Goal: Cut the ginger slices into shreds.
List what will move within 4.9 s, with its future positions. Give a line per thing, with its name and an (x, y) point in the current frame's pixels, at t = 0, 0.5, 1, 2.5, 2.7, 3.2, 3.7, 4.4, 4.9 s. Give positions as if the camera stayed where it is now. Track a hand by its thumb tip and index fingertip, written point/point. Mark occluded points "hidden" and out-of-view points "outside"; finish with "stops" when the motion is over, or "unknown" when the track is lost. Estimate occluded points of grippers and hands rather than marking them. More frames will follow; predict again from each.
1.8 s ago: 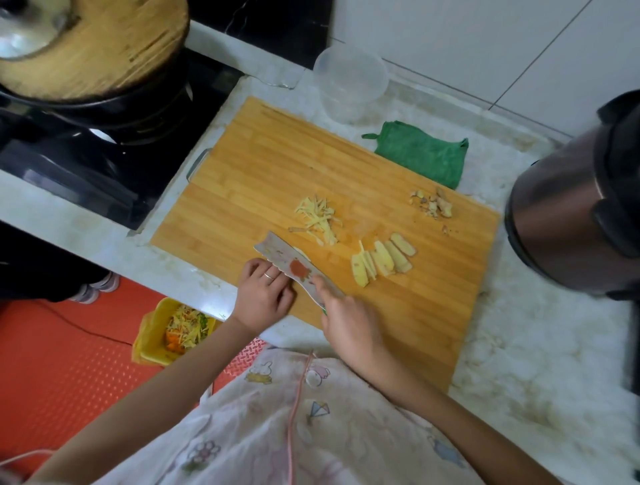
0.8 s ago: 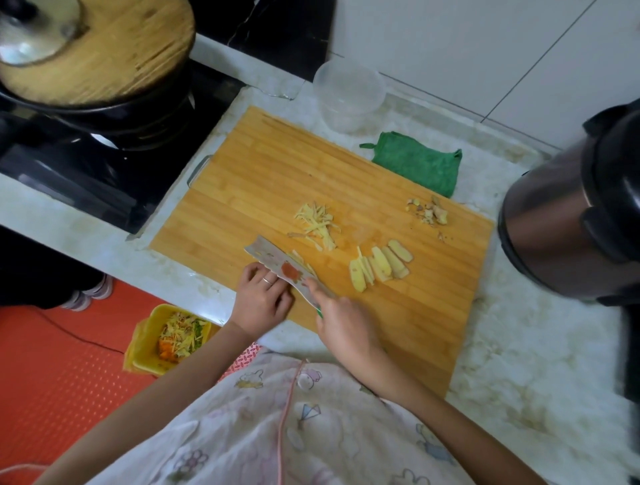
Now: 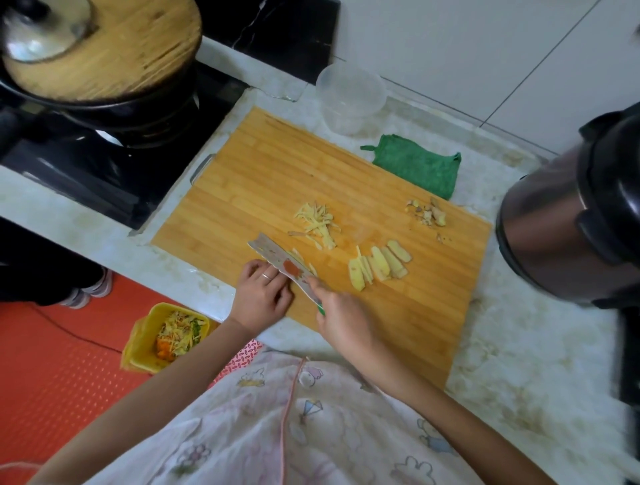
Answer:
left hand: (283, 274)/(289, 271) (282, 277)/(285, 277) (278, 276)/(280, 282) (278, 274)/(282, 281) (278, 275)/(282, 280) (280, 276)/(287, 274) (281, 275)/(291, 268) (278, 276)/(287, 271) (281, 280)/(289, 274)
right hand: (317, 303)/(308, 263) (315, 300)/(304, 262) (316, 303)/(306, 264) (318, 302)/(307, 263) (318, 301)/(307, 262) (317, 299)/(307, 261) (318, 300)/(303, 262) (316, 303)/(308, 264) (313, 296)/(297, 256)

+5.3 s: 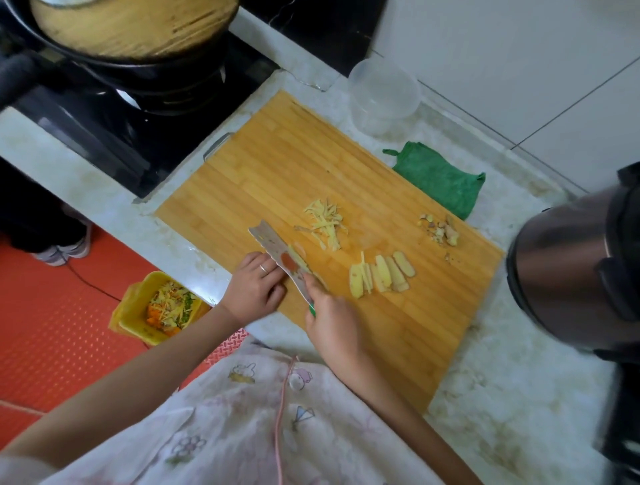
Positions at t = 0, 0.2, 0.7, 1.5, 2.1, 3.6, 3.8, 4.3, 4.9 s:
kitchen knife with flower print and green handle: (288, 262) (290, 260) (308, 253) (337, 288) (398, 264) (295, 272) stops
small stack of ginger slices: hidden hidden (299, 270) (299, 270) (299, 270) (297, 254) (298, 256) hidden hidden
small bunch of ginger shreds: (298, 253) (298, 253) (319, 236) (344, 242) (332, 229) hidden hidden hidden hidden
left hand: (278, 273)/(287, 268) (278, 272)/(289, 262) (267, 256)/(266, 248) (332, 237)/(339, 239) (321, 231)/(327, 224) (285, 280)/(291, 271) (285, 280)/(288, 273) (282, 279)/(282, 272) (280, 278)/(283, 273)
right hand: (311, 300)/(307, 257) (312, 296)/(310, 255) (329, 304)/(330, 264) (368, 337)/(364, 286) (401, 317)/(415, 281) (312, 306)/(311, 266) (312, 304)/(312, 263) (308, 312)/(309, 271) (311, 305)/(312, 264)

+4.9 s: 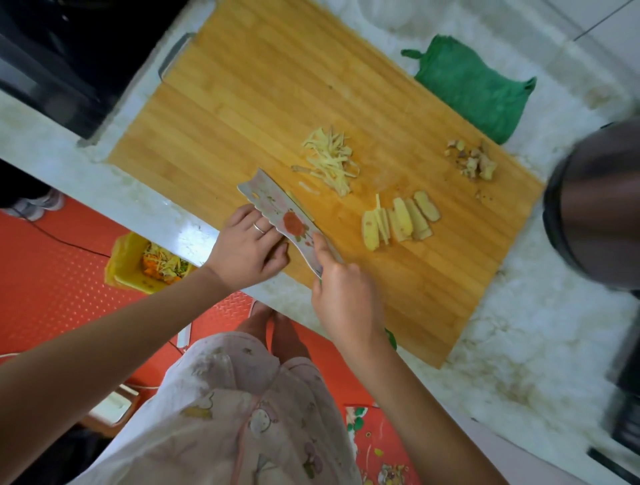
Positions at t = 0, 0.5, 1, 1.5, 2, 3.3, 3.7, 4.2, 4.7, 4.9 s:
kitchen knife with flower print and green handle: (294, 224) (294, 221) (295, 221) (293, 221) (284, 216) (287, 215) (285, 202) (291, 222) (290, 220) (281, 205)
right hand: (320, 265)/(319, 216) (324, 263)/(319, 213) (323, 266)/(317, 217) (321, 265)/(317, 213) (315, 255)/(309, 204) (316, 264)/(310, 211) (312, 249)/(307, 199) (323, 267)/(317, 218) (321, 270)/(316, 219) (312, 251)/(307, 202)

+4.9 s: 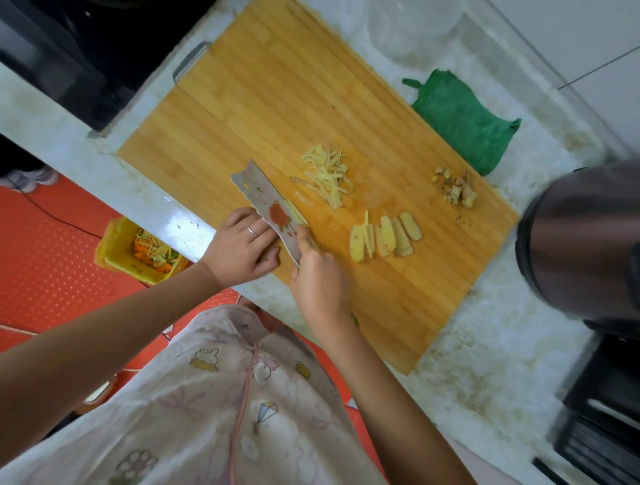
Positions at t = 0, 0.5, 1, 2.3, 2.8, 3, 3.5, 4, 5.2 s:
kitchen knife with flower print and green handle: (277, 214) (282, 227) (280, 225) (280, 214) (277, 221) (277, 221) (276, 203) (281, 226) (262, 186)
right hand: (301, 259)/(301, 213) (307, 270)/(307, 223) (302, 273)/(304, 225) (302, 260)/(303, 217) (300, 266)/(300, 220) (300, 266)/(301, 221) (298, 250)/(296, 211) (302, 274)/(302, 229) (284, 233)/(285, 193)

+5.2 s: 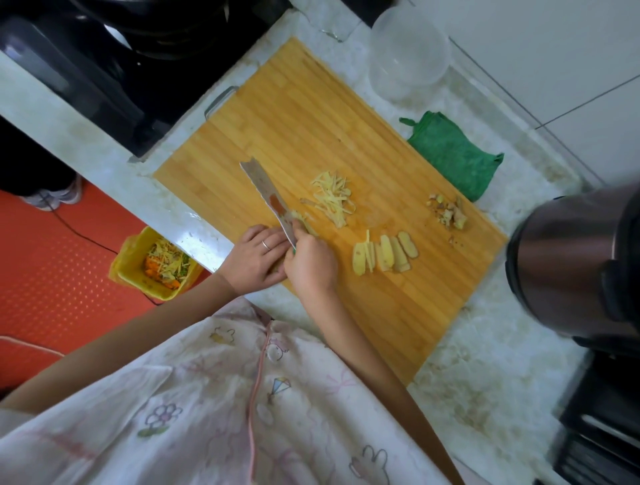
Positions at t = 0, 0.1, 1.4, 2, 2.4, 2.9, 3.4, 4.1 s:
kitchen knife with flower print and green handle: (276, 205) (286, 219) (292, 242) (285, 230) (289, 240) (287, 239) (287, 235) (288, 240)
right hand: (294, 246)/(296, 212) (305, 259)/(306, 224) (309, 281)/(311, 243) (304, 265)/(307, 232) (305, 281)/(310, 243) (307, 279)/(309, 243) (302, 271)/(308, 236) (306, 280)/(312, 244)

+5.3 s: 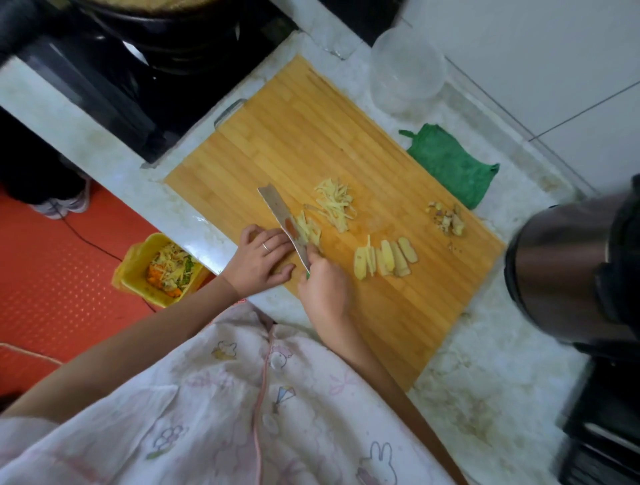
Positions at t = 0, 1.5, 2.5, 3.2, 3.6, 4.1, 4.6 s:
kitchen knife with flower print and green handle: (289, 229) (278, 220) (289, 232) (295, 245) (299, 245) (319, 225) (330, 243)
small stack of ginger slices: (287, 259) (282, 263) (284, 261) (290, 257) (293, 256) (297, 242) (301, 253)
bunch of thin ginger strips: (309, 230) (309, 230) (309, 230) (309, 230) (309, 230) (328, 212) (340, 211)
left hand: (295, 257)/(294, 238) (293, 253)/(291, 239) (294, 254)/(293, 240) (294, 255)/(293, 239) (294, 255)/(295, 238) (293, 257)/(295, 241) (241, 204)/(243, 194)
right hand: (304, 269)/(306, 239) (296, 260)/(305, 229) (306, 270)/(309, 244) (309, 287)/(306, 259) (314, 285)/(304, 264) (327, 264)/(317, 265) (352, 274)/(353, 232)

